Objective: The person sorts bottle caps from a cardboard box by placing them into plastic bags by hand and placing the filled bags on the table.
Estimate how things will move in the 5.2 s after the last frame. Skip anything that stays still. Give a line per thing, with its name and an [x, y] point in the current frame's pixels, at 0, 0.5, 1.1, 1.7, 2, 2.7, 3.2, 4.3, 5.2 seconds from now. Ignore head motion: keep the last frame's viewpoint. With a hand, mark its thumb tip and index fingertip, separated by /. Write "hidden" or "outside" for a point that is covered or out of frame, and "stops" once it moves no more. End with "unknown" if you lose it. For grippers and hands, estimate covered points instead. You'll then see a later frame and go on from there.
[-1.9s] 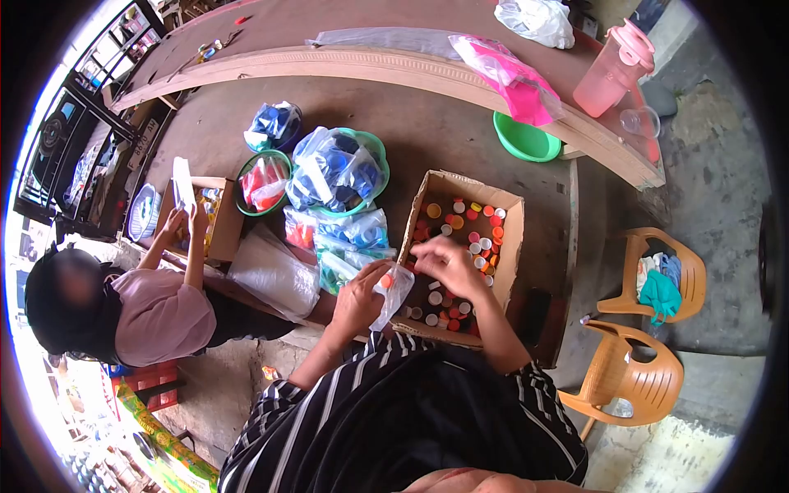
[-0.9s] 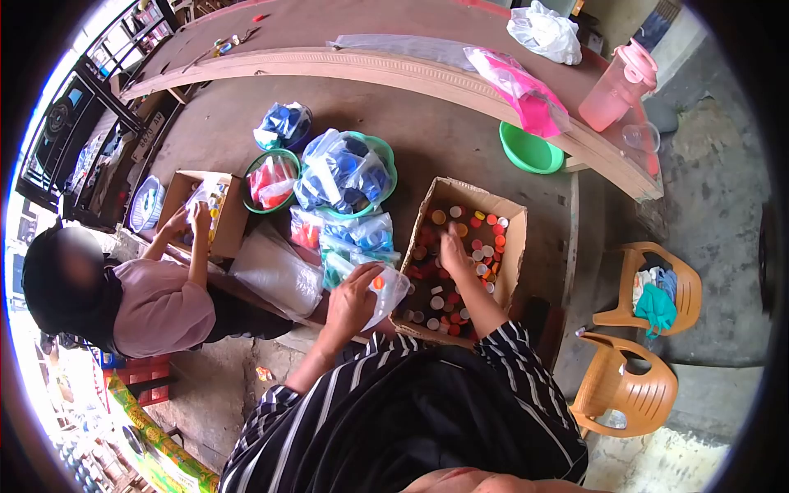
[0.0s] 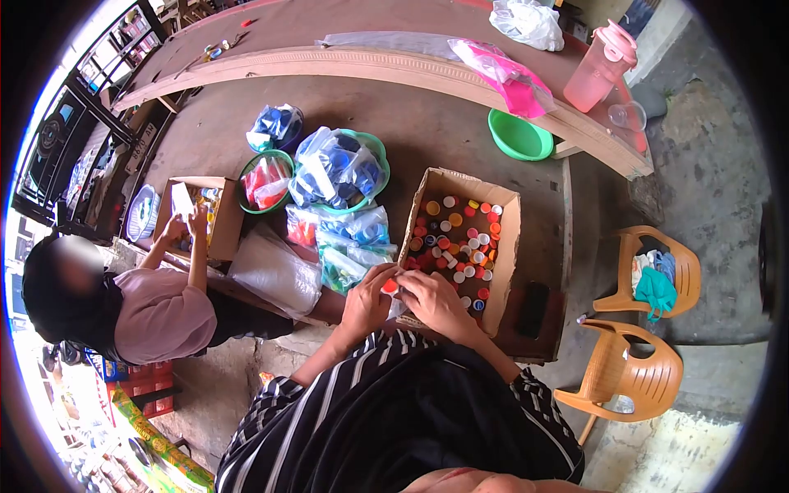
clear plastic bag of orange caps: [393, 299] [404, 300] [405, 280] [396, 284] [395, 283] [396, 293] [387, 300] [371, 300] [386, 295]
left hand: [384, 294]/[397, 266] [384, 306]/[402, 285] [388, 283]/[400, 260] [379, 288]/[390, 262] [378, 287]/[389, 261] [381, 289]/[393, 263] [370, 304]/[380, 277] [350, 311]/[364, 281] [368, 300]/[383, 272]
right hand: [403, 295]/[401, 281] [421, 231]/[419, 223] [445, 235]/[443, 233] [429, 221]/[426, 219] [431, 222]/[427, 220] [409, 278]/[405, 273] [419, 240]/[420, 234] [418, 259]/[418, 255] [398, 291]/[393, 277]

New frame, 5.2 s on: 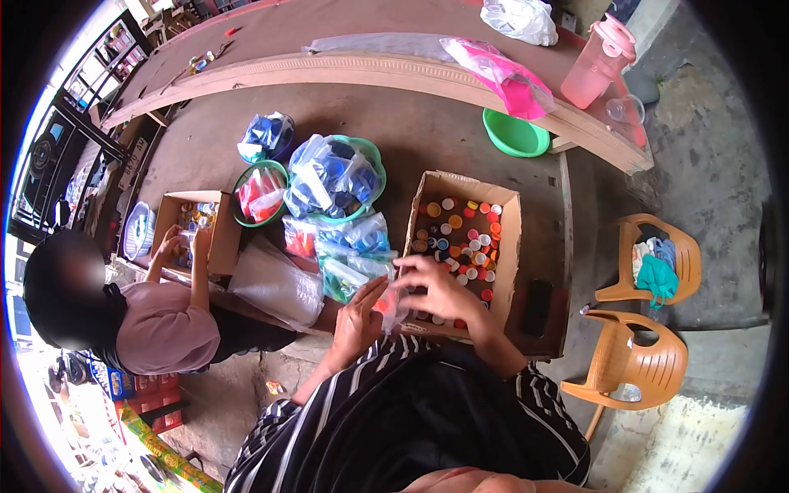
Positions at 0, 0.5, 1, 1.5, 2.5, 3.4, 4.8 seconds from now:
clear plastic bag of orange caps: [391, 307] [398, 291] [401, 286] [388, 288] [364, 321] [374, 305] [398, 306]
left hand: [373, 312]/[386, 283] [379, 300]/[391, 271] [386, 283]/[398, 254] [371, 296]/[379, 264] [365, 340]/[377, 309] [357, 319]/[366, 286] [380, 311]/[390, 281]
right hand: [403, 302]/[397, 289] [431, 217]/[428, 211] [411, 277]/[405, 270] [458, 206]/[456, 201] [431, 275]/[430, 269] [434, 265]/[435, 263] [441, 267]/[443, 264]

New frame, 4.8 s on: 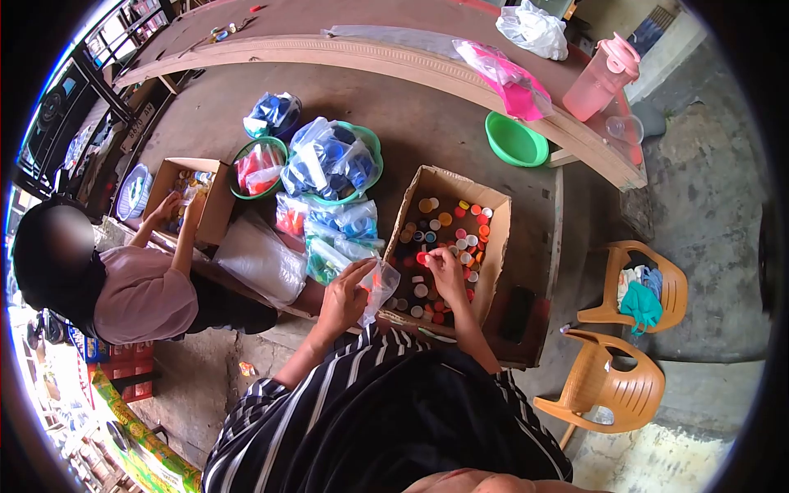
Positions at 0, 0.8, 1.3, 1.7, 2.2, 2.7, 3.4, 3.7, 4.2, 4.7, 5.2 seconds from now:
orange bottle cap: hidden hidden hidden hidden hidden hidden [437, 252] [370, 280] hidden hidden hidden
right hand: [426, 259]/[428, 257] [411, 264]/[411, 261] [387, 280]/[387, 274] [420, 257]/[417, 253] [417, 252]/[417, 251] [414, 254]/[415, 249] [437, 254]/[447, 249] [382, 281]/[379, 273] [433, 265]/[438, 259] [385, 282]/[381, 272] [448, 270]/[451, 269]

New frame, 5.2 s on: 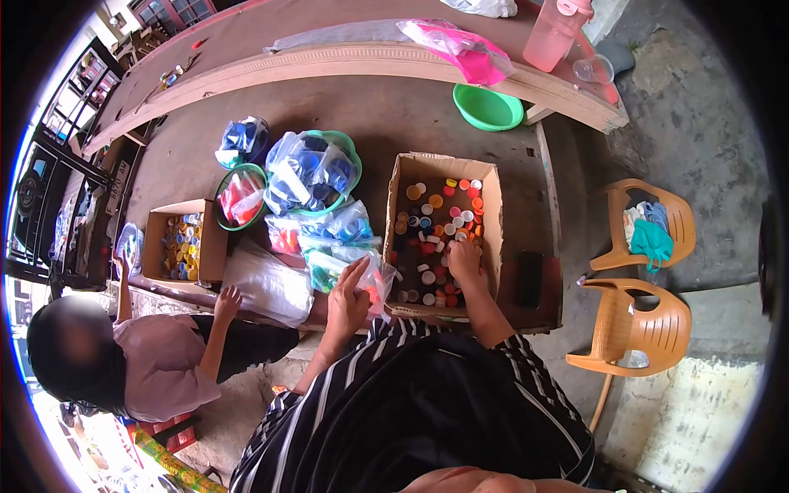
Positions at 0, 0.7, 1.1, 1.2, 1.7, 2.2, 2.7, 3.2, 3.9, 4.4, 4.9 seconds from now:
orange bottle cap: hidden hidden hidden hidden hidden hidden [420, 265] [420, 265] [439, 264] hidden hidden
left hand: [358, 295]/[367, 261] [359, 294]/[367, 259] [358, 294]/[365, 260] [358, 294]/[365, 260] [360, 295]/[367, 261] [361, 295]/[366, 260] [375, 290]/[372, 262] [422, 281]/[419, 252] [430, 271]/[435, 251] [413, 259]/[450, 257] [424, 265]/[455, 268]
right hand: [450, 251]/[453, 249] [422, 248]/[424, 242] [435, 252]/[434, 244] [435, 252]/[436, 244] [433, 262]/[441, 259] [402, 262]/[405, 250] [420, 262]/[420, 260] [430, 258]/[426, 258] [432, 271]/[437, 255] [426, 284]/[430, 258] [435, 285]/[433, 264]

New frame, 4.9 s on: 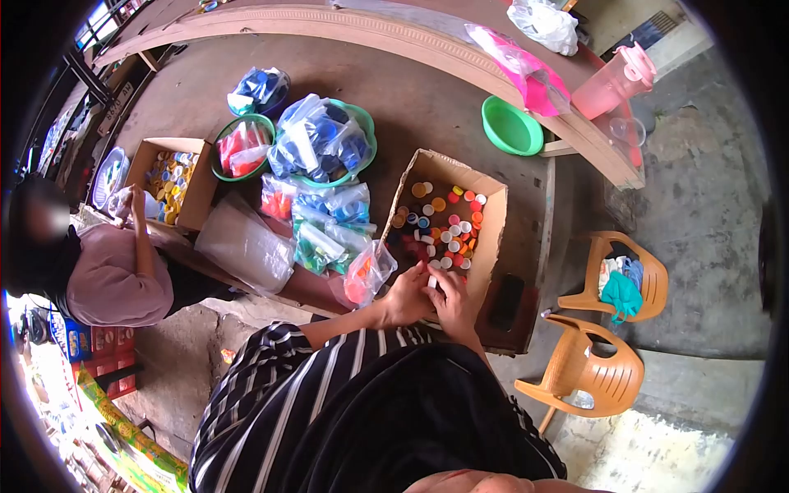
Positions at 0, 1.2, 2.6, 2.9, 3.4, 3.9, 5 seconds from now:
clear plastic bag of orange caps: [367, 274] [367, 274] [367, 274] [367, 274] [364, 288] [375, 284] [378, 285]
left hand: [419, 265]/[447, 276] [434, 282]/[440, 278] [419, 281]/[426, 274] [421, 285]/[419, 264] [364, 270]/[367, 255] [353, 280]/[364, 261] [358, 288]/[370, 263]
right hand: [428, 288]/[431, 268] [436, 290]/[436, 273] [442, 290]/[448, 267] [431, 286]/[434, 272] [380, 274]/[379, 261] [415, 259]/[416, 251] [436, 264]/[438, 261]

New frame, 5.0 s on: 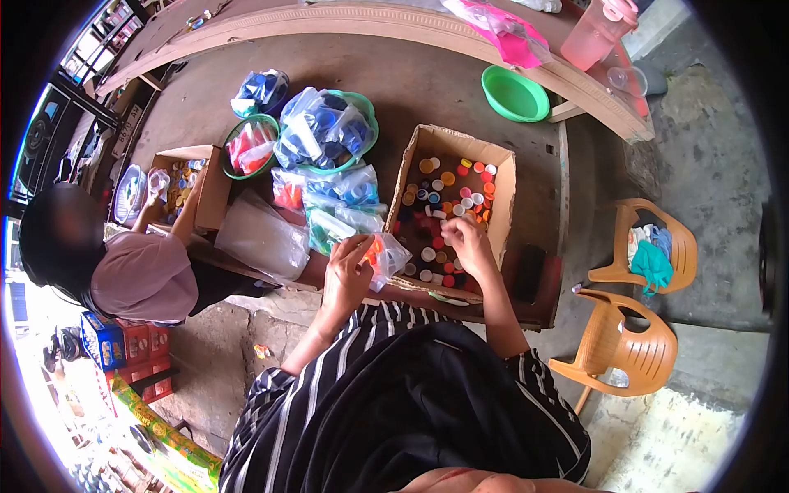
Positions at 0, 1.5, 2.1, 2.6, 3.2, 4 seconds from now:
orange bottle cap: hidden hidden [418, 265] [415, 266] [415, 241] hidden
left hand: [363, 264]/[372, 237] [382, 259]/[394, 242] [405, 273]/[420, 259] [401, 273]/[415, 260] [410, 249]/[423, 231] [368, 249]/[375, 234]
right hand: [445, 235]/[446, 232] [438, 253]/[444, 234] [421, 269]/[422, 253] [421, 269]/[413, 259] [441, 258]/[442, 241] [484, 201]/[484, 194]

